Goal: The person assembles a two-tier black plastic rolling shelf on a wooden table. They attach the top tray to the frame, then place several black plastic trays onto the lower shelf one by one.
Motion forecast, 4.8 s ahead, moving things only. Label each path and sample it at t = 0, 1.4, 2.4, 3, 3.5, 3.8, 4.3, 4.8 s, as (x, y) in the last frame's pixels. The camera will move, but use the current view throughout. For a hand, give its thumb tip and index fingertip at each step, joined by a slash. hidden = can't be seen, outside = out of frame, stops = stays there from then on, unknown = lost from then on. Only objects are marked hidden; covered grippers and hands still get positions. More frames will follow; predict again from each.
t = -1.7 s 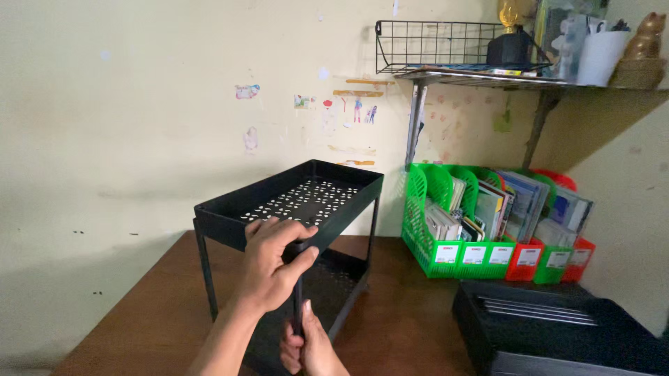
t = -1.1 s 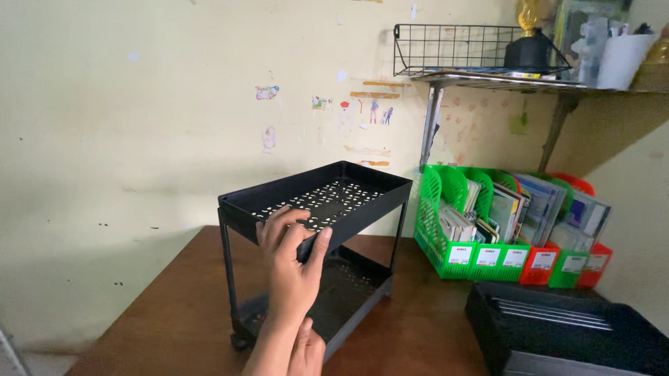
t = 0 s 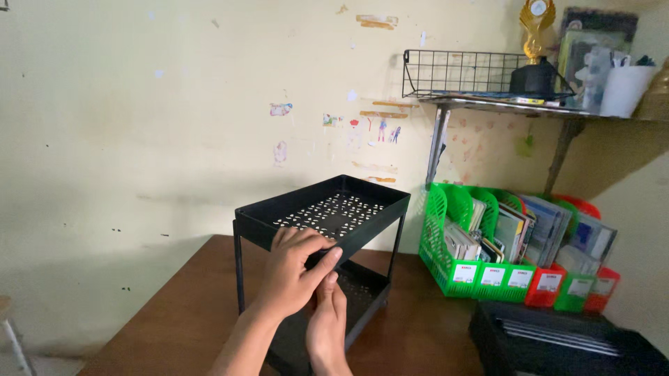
black two-tier plastic rolling shelf: (322, 261) (339, 277) (316, 281) (329, 285) (324, 280) (322, 281) (319, 280) (317, 279)
left hand: (338, 250)/(331, 247) (437, 296)/(417, 240) (325, 273)/(324, 231) (294, 271)/(293, 258) (298, 284)/(310, 230) (403, 263)/(392, 234) (393, 248)/(380, 250) (391, 244)/(376, 247)
right hand: (331, 276)/(303, 288) (453, 268)/(431, 253) (374, 292)/(369, 243) (390, 280)/(386, 232) (410, 267)/(419, 230) (390, 291)/(416, 253) (380, 300)/(392, 274) (378, 301)/(385, 269)

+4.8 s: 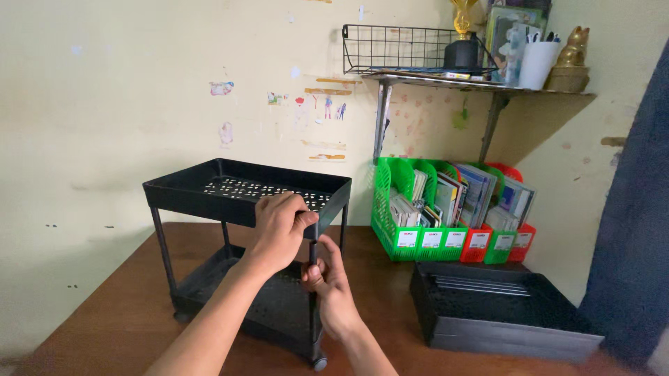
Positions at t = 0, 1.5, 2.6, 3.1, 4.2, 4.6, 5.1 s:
black two-tier plastic rolling shelf: (251, 251) (249, 244) (253, 242) (257, 241) (254, 237) (255, 239) (264, 238)
left hand: (317, 213)/(304, 217) (328, 221)/(321, 221) (324, 227)/(313, 216) (316, 227)/(307, 222) (304, 217)/(296, 223) (301, 219)/(294, 227) (293, 215)/(291, 221)
right hand: (312, 267)/(320, 239) (329, 240)/(321, 262) (314, 292)/(298, 307) (313, 281)/(302, 308) (294, 284)/(286, 283) (300, 265)/(298, 296) (288, 295)/(278, 310)

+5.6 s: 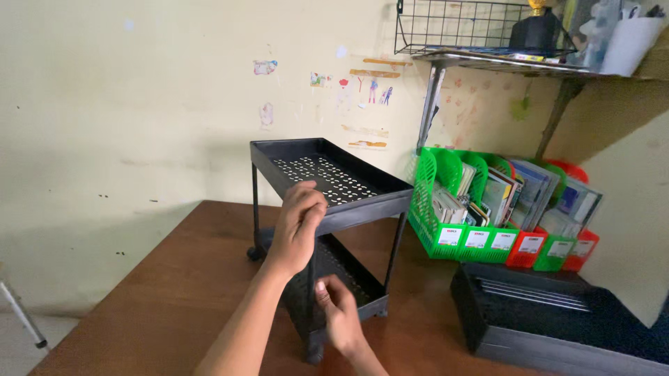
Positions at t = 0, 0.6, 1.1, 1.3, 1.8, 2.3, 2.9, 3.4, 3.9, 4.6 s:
black two-tier plastic rolling shelf: (324, 232) (315, 239) (317, 227) (316, 225) (327, 231) (325, 231) (310, 230) stops
left hand: (322, 203)/(322, 209) (266, 194)/(277, 187) (333, 215)/(325, 188) (333, 209)/(315, 201) (281, 197)/(278, 188) (240, 187)/(237, 172) (375, 212)/(368, 202) (359, 213)/(346, 206) (346, 199)/(334, 208) (351, 205)/(339, 212)
right hand: (320, 283)/(316, 294) (356, 226)/(366, 201) (330, 228)/(342, 188) (335, 240)/(333, 188) (361, 218)/(355, 177) (414, 217)/(418, 185) (382, 254)/(389, 203) (360, 239)/(350, 235) (342, 246)/(336, 228) (347, 245)/(336, 233)

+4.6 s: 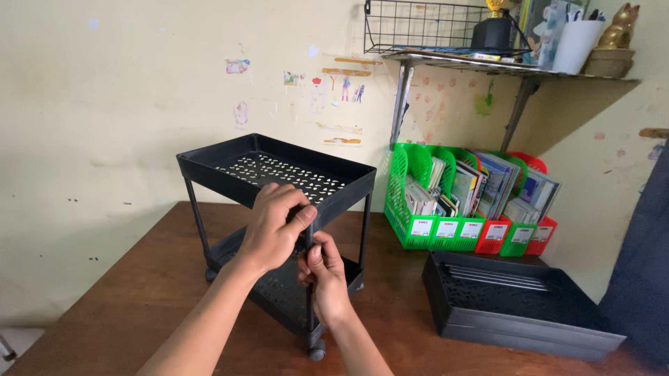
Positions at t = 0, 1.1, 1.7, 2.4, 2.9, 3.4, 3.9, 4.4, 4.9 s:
black two-tier plastic rolling shelf: (278, 230) (278, 227) (281, 226) (281, 229) (275, 225) (271, 225) (250, 227) (280, 238) (282, 226)
left hand: (316, 206)/(306, 213) (329, 213)/(324, 205) (330, 206)/(324, 208) (319, 197)/(309, 219) (319, 197)/(314, 203) (323, 199)/(312, 205) (333, 198)/(319, 205) (211, 211)/(199, 183) (229, 216)/(189, 175)
right hand: (316, 245)/(306, 234) (325, 261)/(306, 268) (326, 252)/(319, 278) (322, 270)/(315, 302) (322, 222)/(304, 241) (327, 259)/(306, 269) (334, 258)/(326, 294) (379, 245)/(360, 264) (346, 202)/(380, 162)

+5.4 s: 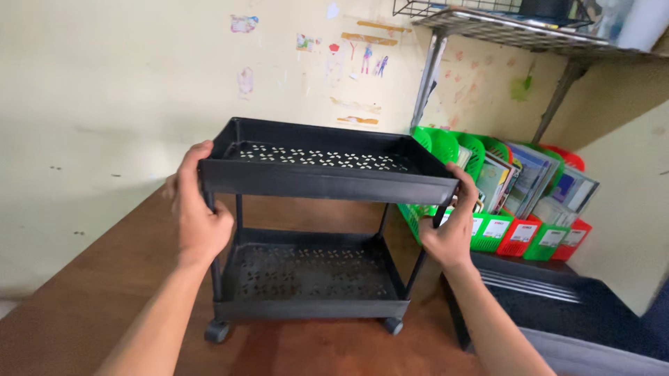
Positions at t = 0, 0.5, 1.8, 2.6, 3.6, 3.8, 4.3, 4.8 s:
black two-tier plastic rolling shelf: (319, 219) (321, 225) (293, 249) (289, 240) (301, 238) (307, 239) (307, 241) (276, 270)
left hand: (214, 205)/(206, 149) (213, 205)/(212, 156) (234, 253)/(202, 184) (219, 236)/(196, 170) (181, 239)/(149, 164) (187, 224)/(170, 164) (198, 214)/(173, 150) (319, 280)/(297, 221)
right hand: (432, 213)/(456, 167) (432, 214)/(458, 174) (346, 266)/(403, 192) (349, 244)/(380, 192) (418, 236)/(452, 182) (417, 240)/(461, 185) (420, 236)/(451, 193) (377, 272)/(396, 214)

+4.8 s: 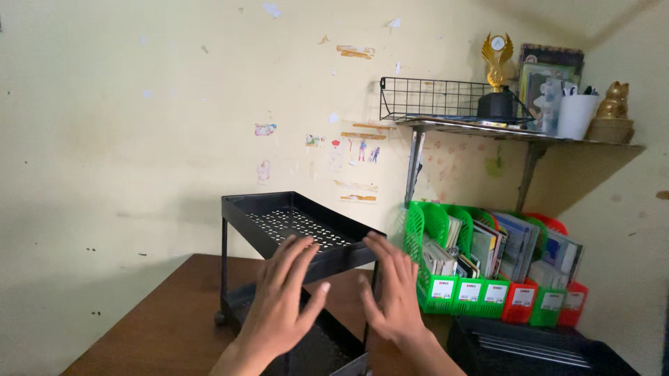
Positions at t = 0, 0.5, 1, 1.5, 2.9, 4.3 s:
black two-tier plastic rolling shelf: (298, 277) (310, 278) (308, 277) (324, 274) (317, 284) (323, 292)
left hand: (325, 285)/(311, 244) (269, 278)/(276, 230) (261, 270)/(265, 233) (319, 277)/(307, 231) (240, 278)/(239, 298) (284, 297)/(276, 326)
right hand: (363, 282)/(372, 240) (366, 278)/(363, 237) (361, 274)/(360, 237) (343, 295)/(329, 250) (395, 278)/(400, 292) (377, 290)/(377, 312)

